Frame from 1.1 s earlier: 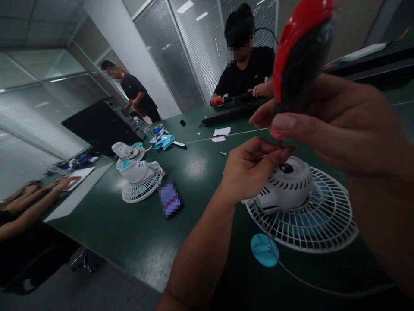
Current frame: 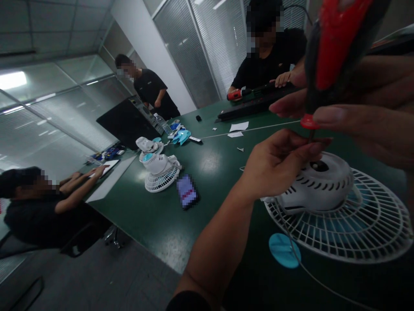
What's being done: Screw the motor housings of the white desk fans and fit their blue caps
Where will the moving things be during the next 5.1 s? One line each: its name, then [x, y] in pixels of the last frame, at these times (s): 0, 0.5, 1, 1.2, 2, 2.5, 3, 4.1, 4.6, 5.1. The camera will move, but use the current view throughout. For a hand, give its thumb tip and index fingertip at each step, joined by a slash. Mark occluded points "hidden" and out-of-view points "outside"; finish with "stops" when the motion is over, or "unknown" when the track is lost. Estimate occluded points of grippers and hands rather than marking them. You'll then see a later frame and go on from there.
red and black screwdriver: [330, 69] [316, 77] [320, 71] [326, 71] [353, 66] [341, 70] [343, 68] hidden [247, 104] [235, 201]
round blue fan cap: [285, 251] [285, 251] [285, 251] [285, 251] [285, 251] [285, 251] [285, 251] [285, 251] [285, 251] [275, 253]
left hand: [328, 142]/[310, 151] [337, 145]/[306, 144] [329, 141]/[307, 149] [326, 144]/[312, 151] [329, 144]/[308, 149] [330, 145]/[314, 150] [333, 147]/[305, 153] [335, 145]/[314, 133] [246, 135]/[259, 147] [235, 212]/[237, 217]

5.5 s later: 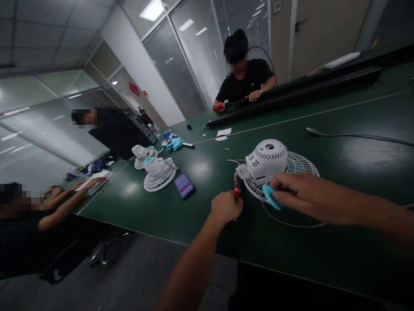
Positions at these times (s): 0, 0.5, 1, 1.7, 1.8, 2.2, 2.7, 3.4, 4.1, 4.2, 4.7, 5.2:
red and black screwdriver: [237, 188] [219, 177] stops
round blue fan cap: [270, 196] [271, 142] [270, 145] [271, 147] [270, 147] [269, 145] [271, 148] [273, 146] stops
left hand: [240, 199]/[238, 205] [291, 168]/[264, 139] [287, 162]/[268, 147] [286, 162]/[269, 148] [285, 162]/[269, 148] [279, 165]/[269, 145] [285, 166]/[270, 148] [286, 166]/[272, 148] [282, 166]/[272, 147] stops
right hand: [268, 193]/[273, 199] [268, 140]/[270, 141] [267, 144]/[269, 144] [268, 146]/[267, 147] [266, 147]/[266, 148] [264, 146]/[276, 144] [260, 147]/[274, 143] [268, 142]/[283, 144] unknown

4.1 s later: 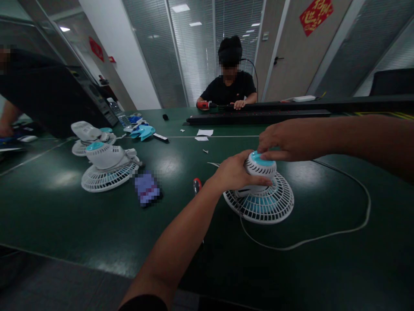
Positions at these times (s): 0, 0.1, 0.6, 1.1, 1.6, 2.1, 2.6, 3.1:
white desk fan: [260, 188] [260, 188] [260, 187] [261, 188] [260, 188] [260, 189] [256, 185] [253, 183]
left hand: [272, 184]/[260, 160] [272, 184]/[260, 159] [271, 183]/[258, 156] [273, 183]/[259, 156] [273, 183]/[259, 157] [271, 182]/[259, 158] [236, 141]/[239, 151] [206, 155]/[205, 166]

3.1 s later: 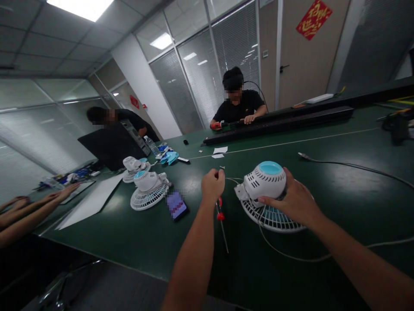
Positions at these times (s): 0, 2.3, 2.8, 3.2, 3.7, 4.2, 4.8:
red and black screwdriver: [221, 213] [237, 207] [235, 203] [236, 202] [237, 201] [238, 200] [240, 199]
white desk fan: [270, 194] hidden [365, 167] stops
round blue fan cap: [270, 168] hidden hidden hidden hidden hidden outside
left hand: [221, 171]/[222, 181] [247, 196]/[235, 203] [246, 190]/[233, 201] [247, 191]/[233, 202] [245, 197]/[233, 206] [245, 196]/[233, 206] [244, 193]/[235, 204]

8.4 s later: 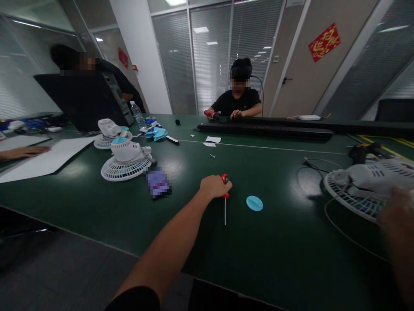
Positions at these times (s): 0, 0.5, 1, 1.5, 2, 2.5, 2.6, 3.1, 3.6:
white desk fan: [372, 186] [372, 183] [363, 183] [355, 182] [299, 178] [274, 180] [274, 180] [266, 181] [267, 183]
left hand: [231, 182]/[220, 190] [231, 182]/[220, 192] [231, 182]/[220, 191] [231, 182]/[220, 192] [231, 182]/[219, 191] [233, 185]/[219, 191] [233, 184]/[219, 192] [233, 184]/[218, 192] [228, 190]/[216, 195]

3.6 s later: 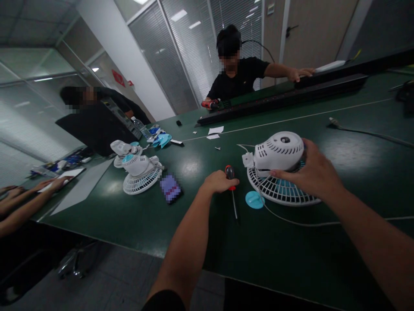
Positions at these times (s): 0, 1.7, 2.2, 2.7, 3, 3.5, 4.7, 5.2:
red and black screwdriver: [231, 180] hidden hidden [322, 69] [310, 74] [288, 79] [273, 84] [275, 83]
white desk fan: [282, 164] [290, 182] [289, 180] [289, 180] [289, 180] [289, 179] [286, 178] [286, 178]
left hand: [239, 181]/[227, 189] [296, 162]/[266, 135] [301, 172]/[274, 149] [301, 172]/[279, 146] [300, 171]/[274, 145] [302, 169]/[277, 152] [271, 137]/[275, 141] [274, 139]/[273, 141]

